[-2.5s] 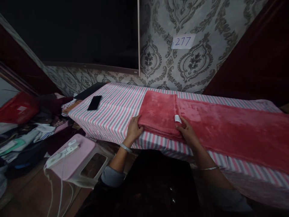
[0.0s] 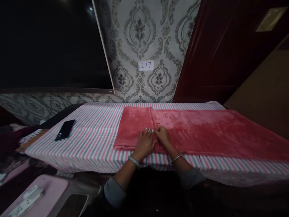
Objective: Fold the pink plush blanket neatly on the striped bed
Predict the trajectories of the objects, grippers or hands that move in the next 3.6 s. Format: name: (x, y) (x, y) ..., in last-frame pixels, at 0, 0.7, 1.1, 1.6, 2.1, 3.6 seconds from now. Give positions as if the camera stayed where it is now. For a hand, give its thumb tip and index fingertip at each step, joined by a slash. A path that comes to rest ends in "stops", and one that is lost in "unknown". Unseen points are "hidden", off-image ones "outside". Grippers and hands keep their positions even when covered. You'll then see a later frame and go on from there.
left hand: (155, 140)/(154, 132) (154, 143)/(153, 133) (157, 155)/(156, 136) (160, 148)/(162, 138) (161, 152)/(159, 136) (161, 118)/(157, 112)
right hand: (156, 130)/(155, 131) (145, 120)/(148, 114) (148, 114)/(147, 110) (153, 113)/(152, 109) (148, 118)/(150, 113) (145, 142)/(147, 131)

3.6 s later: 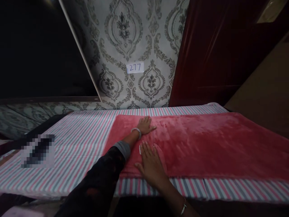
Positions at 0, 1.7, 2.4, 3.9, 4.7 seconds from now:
pink plush blanket: (183, 143) (169, 136) (173, 139) (169, 137) (168, 139)
left hand: (155, 127)/(151, 119) (153, 142)/(151, 131) (156, 140)/(157, 131) (162, 113)/(160, 116) (161, 112)/(159, 114)
right hand: (136, 162)/(139, 146) outside (241, 128)/(234, 125) (224, 110)/(220, 110) (225, 119)/(224, 115)

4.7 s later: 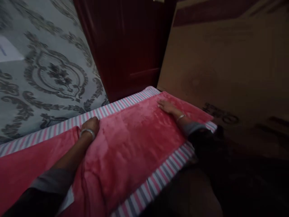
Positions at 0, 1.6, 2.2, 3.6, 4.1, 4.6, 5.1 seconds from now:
pink plush blanket: (115, 151) (88, 183) (95, 175) (103, 167) (102, 169) (97, 166) (90, 165)
left hand: (97, 121)/(96, 123) (74, 164)/(86, 156) (99, 132)/(98, 124) unknown
right hand: (157, 105)/(157, 102) (137, 162)/(127, 159) (139, 184)/(117, 178) (125, 112)/(124, 106) (125, 118)/(125, 112) (148, 122)/(150, 119) (155, 132)/(157, 128)

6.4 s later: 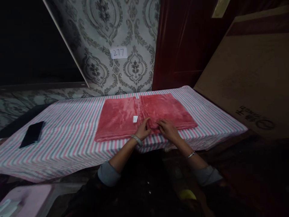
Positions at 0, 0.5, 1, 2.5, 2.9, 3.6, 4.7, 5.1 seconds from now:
left hand: (150, 130)/(151, 118) (149, 127)/(145, 116) (149, 122)/(146, 114) (104, 127)/(100, 125) (104, 127)/(100, 125) (101, 125)/(98, 123) unknown
right hand: (159, 126)/(155, 123) (161, 128)/(156, 127) (156, 129)/(151, 124) (136, 125)/(133, 120) (130, 131)/(129, 124) (123, 141)/(125, 125) (131, 132)/(125, 119) (131, 133)/(125, 121)

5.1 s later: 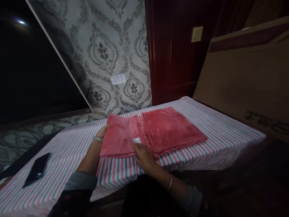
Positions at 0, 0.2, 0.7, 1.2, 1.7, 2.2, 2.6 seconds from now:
pink plush blanket: (145, 131) (145, 132) (138, 130) (136, 140) (139, 139) (140, 139) (149, 139)
right hand: (139, 156)/(131, 143) (138, 157)/(130, 144) (133, 150)/(124, 137) (140, 157)/(137, 154) (189, 144)/(193, 144) (187, 141)/(187, 145) (187, 134)/(190, 143)

